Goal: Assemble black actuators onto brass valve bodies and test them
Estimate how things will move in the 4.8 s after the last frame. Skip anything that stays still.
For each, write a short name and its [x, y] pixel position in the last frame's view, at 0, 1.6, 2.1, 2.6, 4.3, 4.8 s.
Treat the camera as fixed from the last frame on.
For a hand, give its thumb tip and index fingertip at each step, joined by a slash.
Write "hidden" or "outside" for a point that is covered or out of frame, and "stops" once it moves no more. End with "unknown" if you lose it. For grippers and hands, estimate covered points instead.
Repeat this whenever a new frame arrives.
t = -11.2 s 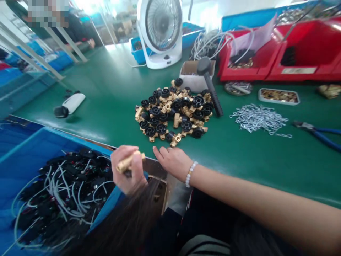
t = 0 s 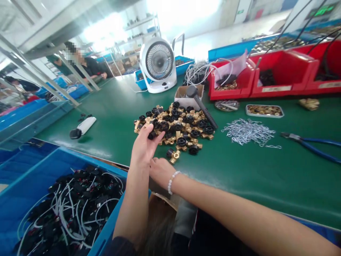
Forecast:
right hand: [147, 168]/[148, 168] [149, 167]/[142, 160] [149, 168]/[142, 160] [150, 173]/[145, 167] [213, 214]/[205, 202] [201, 212]/[196, 203]

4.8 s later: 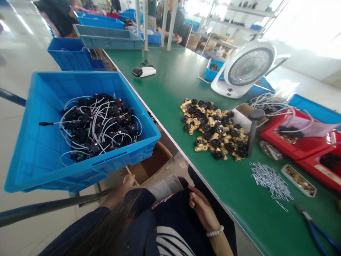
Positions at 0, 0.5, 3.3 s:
right hand: [193, 193]/[188, 187] [191, 192]/[186, 187] [271, 241]/[290, 234]

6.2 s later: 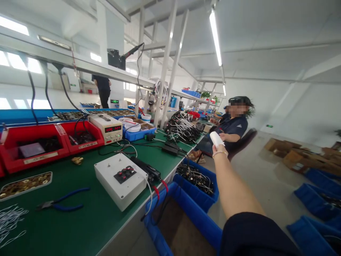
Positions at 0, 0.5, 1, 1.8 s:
right hand: [221, 139]/[219, 142] [222, 138]/[219, 140] [105, 232]/[106, 215] unknown

